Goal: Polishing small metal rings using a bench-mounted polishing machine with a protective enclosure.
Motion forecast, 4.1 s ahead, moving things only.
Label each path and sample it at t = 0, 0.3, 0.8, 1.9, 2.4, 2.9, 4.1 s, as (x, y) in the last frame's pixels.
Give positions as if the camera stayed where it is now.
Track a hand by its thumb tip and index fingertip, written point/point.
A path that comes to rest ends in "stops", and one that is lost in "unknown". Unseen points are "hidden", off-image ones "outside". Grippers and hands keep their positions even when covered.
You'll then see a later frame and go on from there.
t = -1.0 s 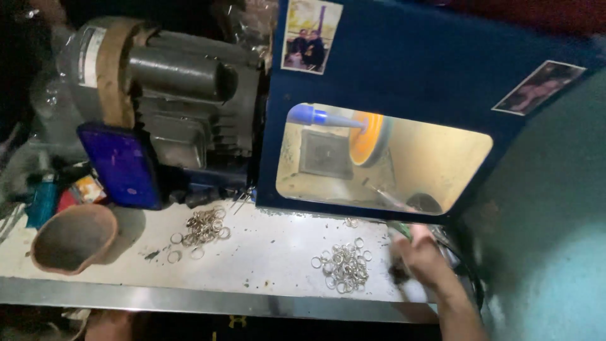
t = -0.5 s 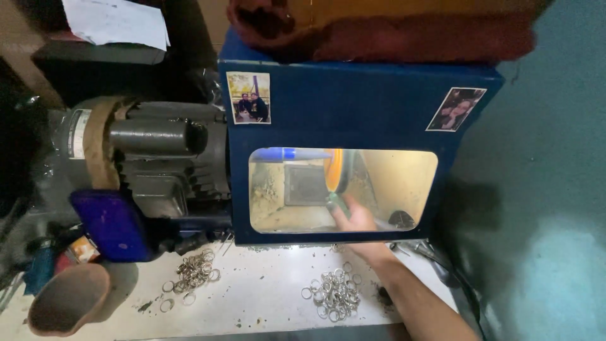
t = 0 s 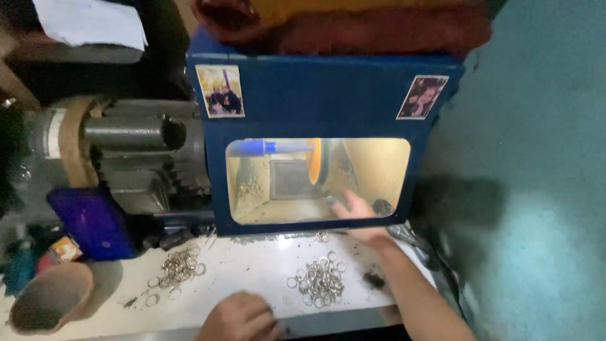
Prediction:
green polishing compound bar: (333, 202) (376, 267) (367, 275) stops
left hand: (285, 322)/(271, 324) (311, 236)/(305, 225) (319, 211)/(320, 210) (315, 187)/(319, 188) (316, 189)/(318, 196) (316, 187)/(321, 194) (317, 193)/(317, 201)
right hand: (328, 204)/(341, 191) (360, 277)/(365, 264) (333, 250)/(325, 243) (316, 193)/(323, 188) (319, 186)/(319, 191) (321, 187)/(321, 192) (325, 196)/(322, 190)

